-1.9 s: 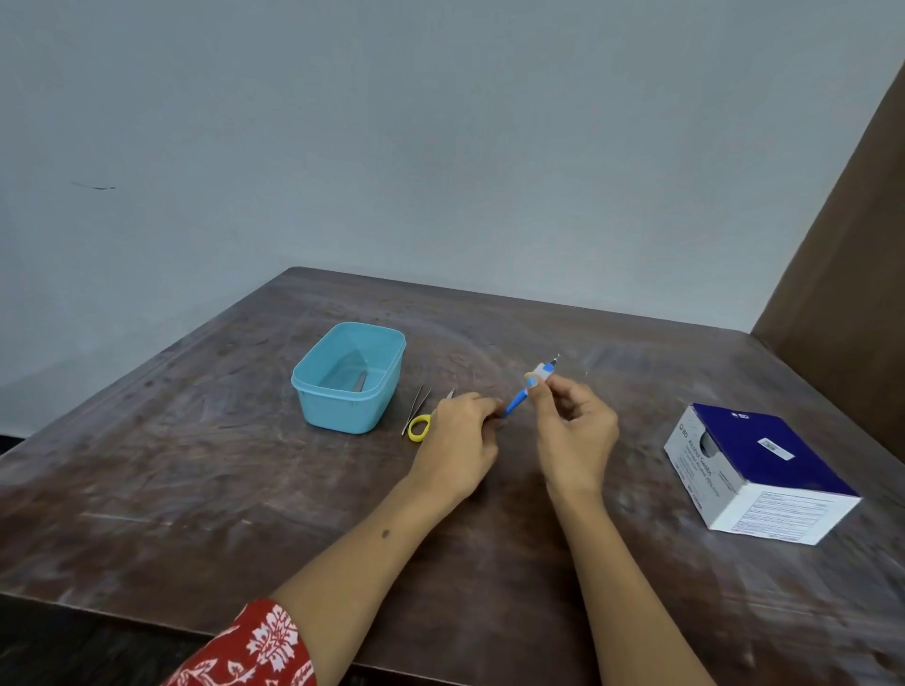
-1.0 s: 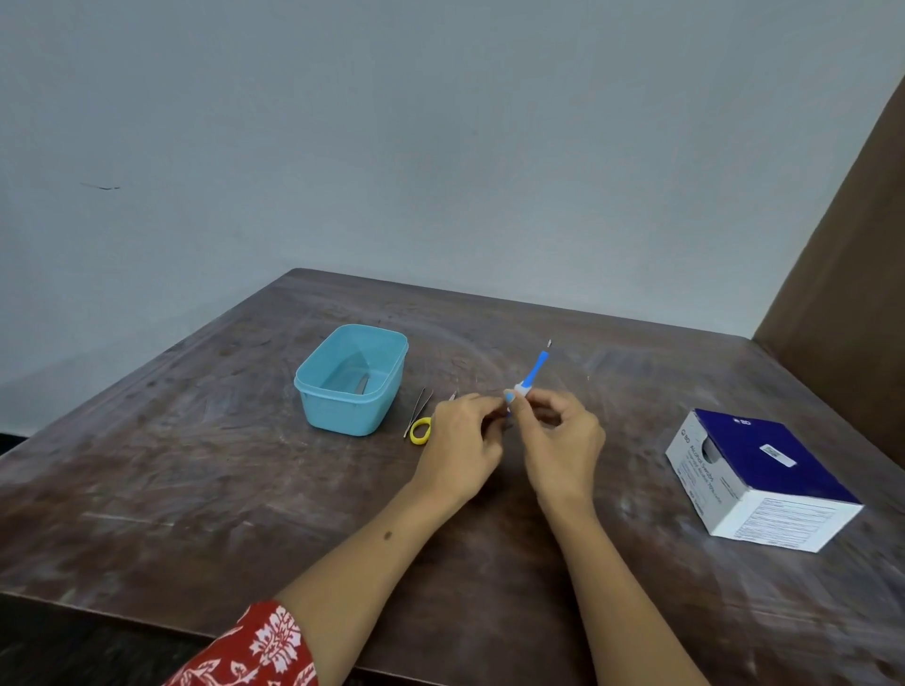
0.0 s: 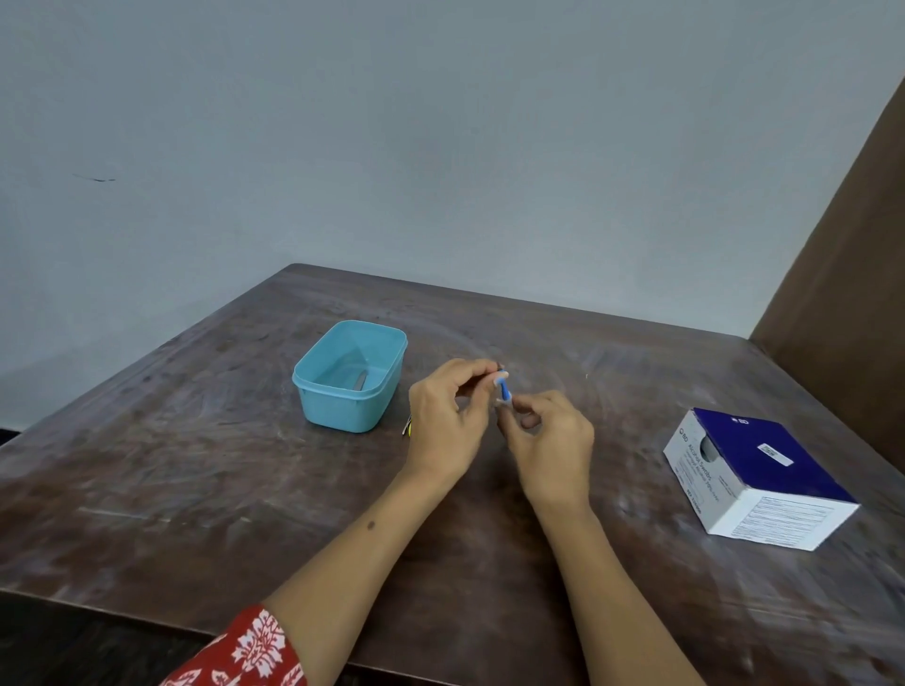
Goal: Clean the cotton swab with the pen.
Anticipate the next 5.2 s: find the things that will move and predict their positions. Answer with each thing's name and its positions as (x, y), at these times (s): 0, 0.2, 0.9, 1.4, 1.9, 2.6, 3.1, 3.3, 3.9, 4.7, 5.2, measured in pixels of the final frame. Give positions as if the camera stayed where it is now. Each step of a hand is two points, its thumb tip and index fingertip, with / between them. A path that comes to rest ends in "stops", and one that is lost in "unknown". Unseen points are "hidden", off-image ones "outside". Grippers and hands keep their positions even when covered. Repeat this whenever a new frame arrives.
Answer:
blue pen-like tool with metal tips: (505, 388) (500, 385) (500, 378) (502, 375) (496, 377) (490, 375) (511, 396) (518, 401) (525, 399) (517, 396) (520, 393)
small white cotton swab pad: (503, 403) (503, 403) (502, 400) (505, 399) (499, 409) (504, 402) (514, 386) (527, 375) (543, 375) (536, 372) (545, 369)
left hand: (495, 372)/(498, 361) (490, 366)/(494, 356) (496, 374)/(498, 361) (502, 378)/(502, 366) (493, 372)/(494, 359) (486, 368)/(487, 359) (503, 396)/(516, 384) (514, 404)/(526, 398) (520, 405)/(527, 394) (515, 402)/(520, 387) (516, 406)/(521, 387)
right hand: (501, 409)/(503, 404) (499, 407)/(500, 402) (495, 407)/(496, 406) (499, 406)/(502, 407) (496, 409)/(498, 408) (503, 403)/(503, 401) (516, 387)/(516, 376) (526, 381)/(528, 371) (542, 376)/(539, 375) (528, 380)/(526, 379) (539, 377)/(533, 378)

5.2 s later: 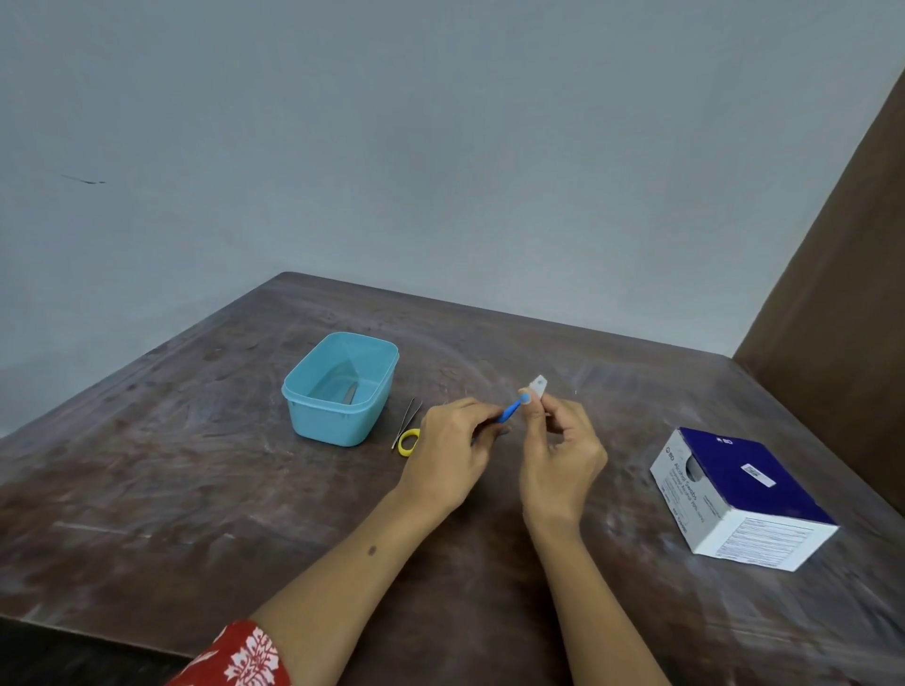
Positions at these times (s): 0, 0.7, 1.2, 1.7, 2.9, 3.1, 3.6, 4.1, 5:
small white cotton swab pad: (536, 386) (547, 388) (546, 390) (525, 397) (511, 393) (516, 396) (526, 391) stops
right hand: (530, 394)/(523, 395) (542, 395)/(532, 399) (548, 396)/(543, 385) (527, 403)/(532, 394) (512, 396)/(514, 389) (511, 397)/(511, 399) (520, 392)/(521, 392) (522, 394)/(526, 391) (525, 392)/(530, 389)

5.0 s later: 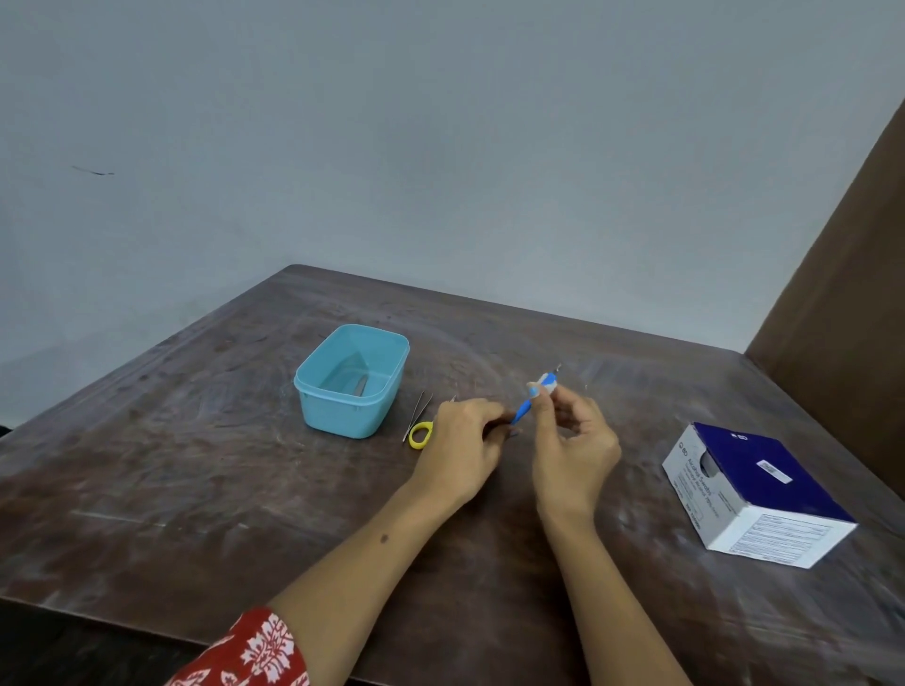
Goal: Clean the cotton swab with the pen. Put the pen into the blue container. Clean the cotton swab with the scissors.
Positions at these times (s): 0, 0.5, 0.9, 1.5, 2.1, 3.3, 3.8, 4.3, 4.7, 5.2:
blue pen-like tool with metal tips: (530, 400) (533, 397) (509, 389) (497, 388) (373, 329) (343, 379) stops
small white cotton swab pad: (542, 385) (533, 389) (513, 393) (500, 418) (507, 416) (522, 402) (540, 407) (557, 409) (554, 408) (551, 401)
small yellow-handled scissors: (427, 429) (427, 429) (427, 429) (427, 429) (427, 429) (453, 424) (494, 427) (511, 412) (533, 429) (533, 429)
left hand: (514, 421)/(519, 410) (515, 415)/(522, 382) (506, 385)/(508, 374) (492, 369)/(494, 362) (379, 290)/(377, 303) (452, 451)/(466, 445) (480, 409)/(486, 396) (497, 414)/(499, 400) (530, 433)/(525, 413) (530, 435)/(531, 424)
right hand: (538, 385)/(544, 382) (527, 393)/(528, 391) (506, 407)/(509, 401) (498, 420)/(499, 421) (510, 419)/(511, 425) (524, 402)/(519, 396) (539, 412)/(535, 403) (559, 410)/(558, 406) (545, 412)/(551, 401) (550, 408)/(555, 394)

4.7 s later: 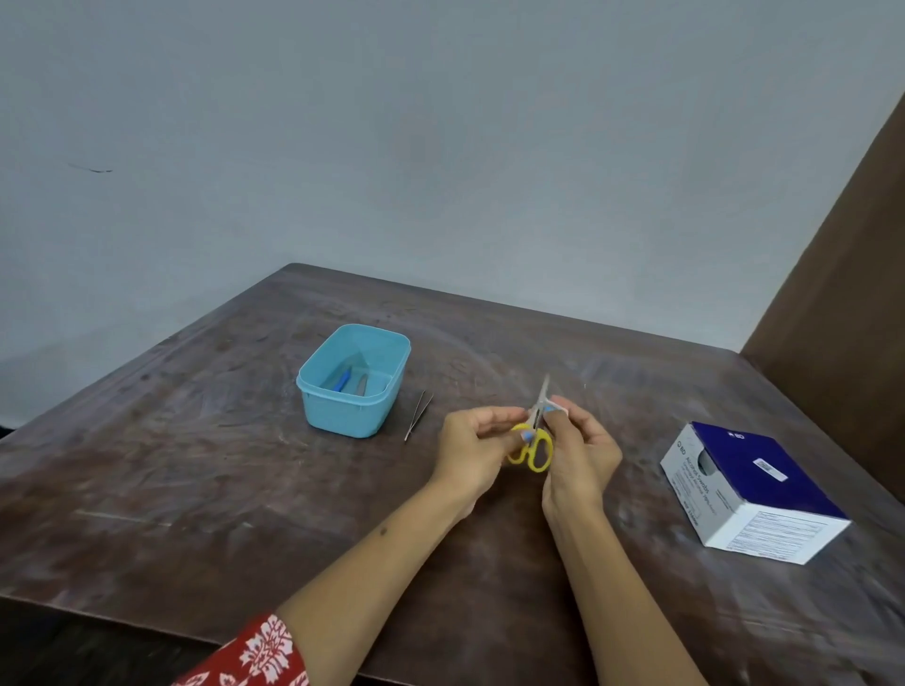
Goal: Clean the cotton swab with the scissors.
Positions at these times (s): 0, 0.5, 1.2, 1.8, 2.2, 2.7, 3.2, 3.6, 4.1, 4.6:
small white cotton swab pad: (554, 407) (551, 400) (522, 393) (530, 395) (531, 394) (526, 394) (521, 398) (518, 398) stops
small yellow-handled scissors: (536, 429) (536, 429) (521, 414) (531, 426) (532, 430) (529, 426) (520, 419) (517, 418) (511, 411) (509, 397)
left hand: (531, 432)/(526, 412) (530, 434)/(531, 423) (514, 426)/(515, 410) (520, 438)/(522, 424) (519, 439)/(520, 424) (518, 434)/(522, 420) (513, 428)/(516, 411) (509, 423)/(513, 404) (501, 415)/(504, 395) (495, 404)/(497, 384)
right hand: (546, 411)/(552, 401) (551, 408)/(555, 393) (524, 401)/(542, 380) (529, 396)/(544, 384) (530, 395)/(539, 386) (530, 391)/(524, 395) (521, 398)/(521, 397) (523, 401)/(522, 393) (522, 407)/(516, 391) (523, 411)/(520, 388)

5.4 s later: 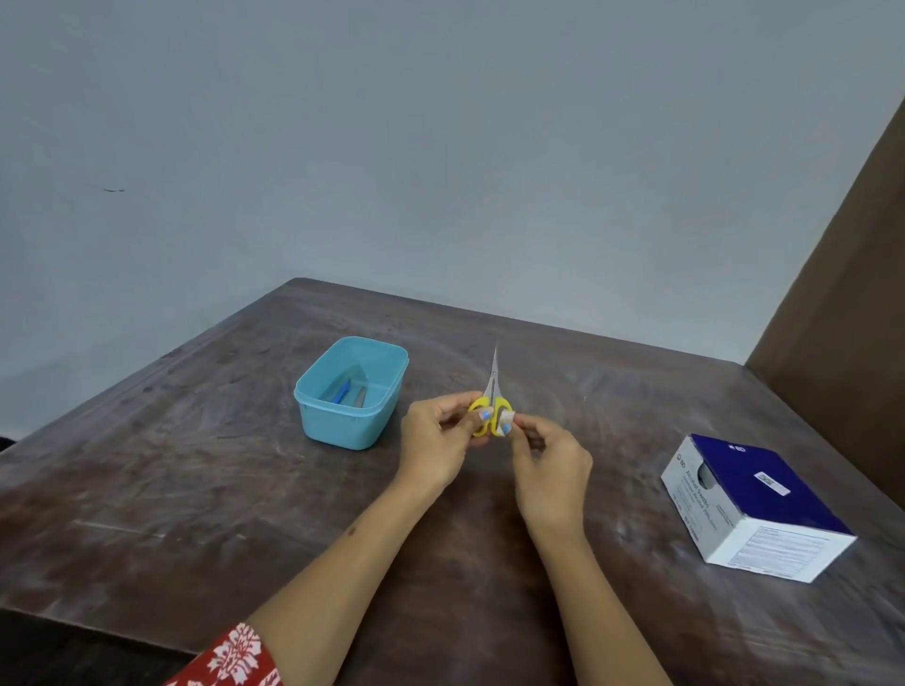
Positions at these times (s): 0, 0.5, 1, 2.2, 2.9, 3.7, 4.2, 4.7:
small yellow-handled scissors: (492, 399) (498, 404) (496, 398) (504, 405) (509, 414) (513, 417) (509, 412) (504, 408)
left hand: (487, 413)/(489, 395) (493, 417)/(493, 397) (491, 412)/(493, 395) (492, 416)/(503, 404) (502, 423)/(511, 414) (503, 430)/(521, 419) (499, 424)/(513, 414) (493, 419)/(504, 407)

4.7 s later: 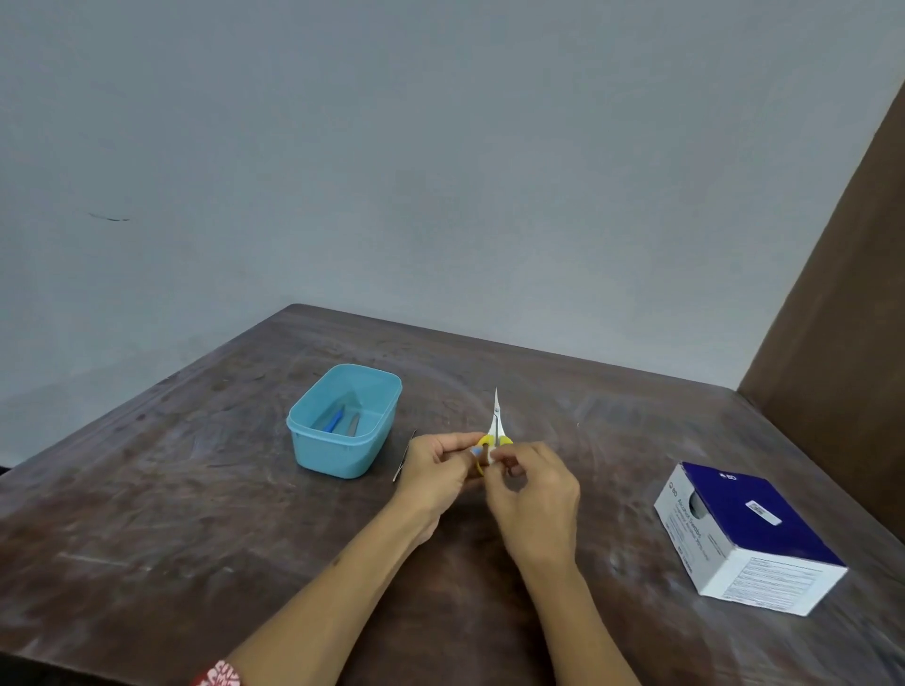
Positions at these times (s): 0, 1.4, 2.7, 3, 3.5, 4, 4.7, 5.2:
small white cotton swab pad: (491, 454) (495, 451) (514, 445) (510, 441) (505, 442) (486, 452) (480, 435) (489, 441)
small yellow-handled scissors: (495, 437) (495, 438) (501, 431) (490, 419) (504, 435) (486, 425) (477, 429) (485, 441)
right hand: (492, 468)/(490, 455) (496, 460)/(493, 446) (525, 445)/(518, 428) (509, 446)/(512, 442) (508, 444)/(506, 434) (505, 467)/(490, 456) (497, 452)/(484, 436) (497, 453)/(490, 439)

